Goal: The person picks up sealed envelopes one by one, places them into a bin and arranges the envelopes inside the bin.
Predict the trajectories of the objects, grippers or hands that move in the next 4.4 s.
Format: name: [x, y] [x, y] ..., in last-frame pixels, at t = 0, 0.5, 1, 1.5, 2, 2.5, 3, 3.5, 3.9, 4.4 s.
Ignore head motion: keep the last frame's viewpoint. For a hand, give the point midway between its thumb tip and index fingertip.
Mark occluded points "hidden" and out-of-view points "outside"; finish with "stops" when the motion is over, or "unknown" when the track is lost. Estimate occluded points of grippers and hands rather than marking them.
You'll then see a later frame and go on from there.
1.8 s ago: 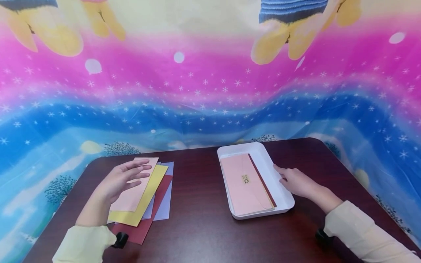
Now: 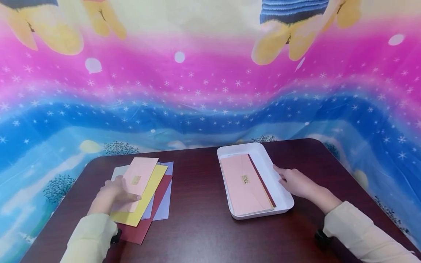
pink envelope with square gold seal: [134, 183] [135, 183] [136, 180] [136, 180] [137, 176] [146, 173] [164, 172] [183, 174] [196, 172] [212, 168]
left hand: [131, 190] [130, 189] [126, 179] [123, 175] [122, 173] [132, 170] [151, 171] [170, 172] [185, 171] [199, 169]

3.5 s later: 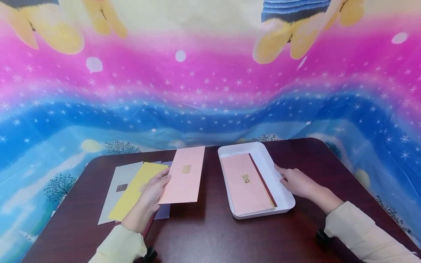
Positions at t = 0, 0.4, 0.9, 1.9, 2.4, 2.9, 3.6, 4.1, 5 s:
pink envelope with square gold seal: [184, 174] [197, 171] [213, 168] [238, 173] [244, 179] stops
left hand: [171, 172] [185, 171] [200, 169] [224, 173] [231, 180] [229, 176] [199, 166] [179, 161] [154, 168]

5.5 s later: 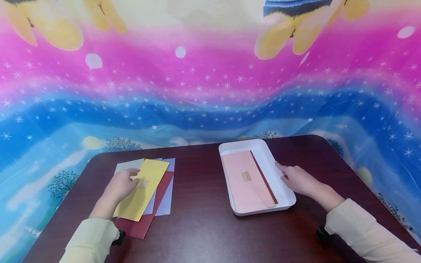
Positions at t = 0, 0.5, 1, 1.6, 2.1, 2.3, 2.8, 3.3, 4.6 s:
yellow envelope: [141, 188] [142, 188] [141, 189] [142, 187] [142, 186] [142, 185] [140, 185] [147, 180] [184, 169]
left hand: [139, 176] [138, 188] [140, 188] [138, 187] [135, 182] [135, 181] [135, 177] [138, 169] [171, 166]

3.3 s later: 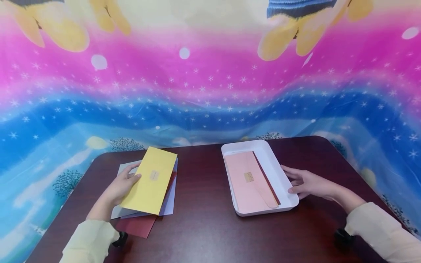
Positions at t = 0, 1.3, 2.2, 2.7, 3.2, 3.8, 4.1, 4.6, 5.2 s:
yellow envelope: [151, 180] [187, 169] [223, 164] [239, 167] [246, 173] [247, 175] [248, 177] stops
left hand: [142, 168] [174, 166] [208, 162] [222, 166] [230, 170] [234, 172] [228, 168] [211, 161] [186, 157]

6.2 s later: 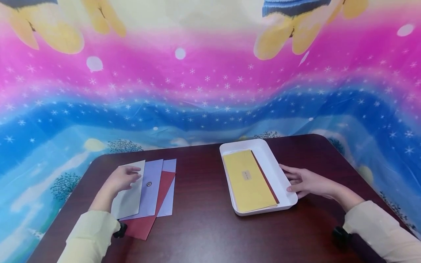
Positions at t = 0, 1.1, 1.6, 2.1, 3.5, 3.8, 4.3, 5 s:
pale gray envelope with brown seal: [128, 192] [126, 189] [129, 190] [134, 192] [134, 185] [135, 183] [143, 177] [167, 173]
left hand: [140, 174] [128, 192] [132, 190] [130, 186] [128, 176] [126, 173] [130, 169] [155, 166]

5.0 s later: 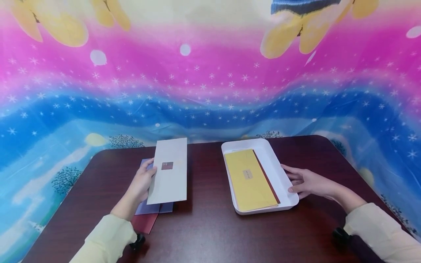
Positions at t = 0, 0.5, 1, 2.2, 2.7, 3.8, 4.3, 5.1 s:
pale gray envelope with brown seal: [169, 170] [187, 170] [203, 169] [238, 169] [246, 170] [249, 178] stops
left hand: [156, 163] [173, 162] [188, 163] [222, 165] [232, 167] [220, 165] [201, 160] [170, 166]

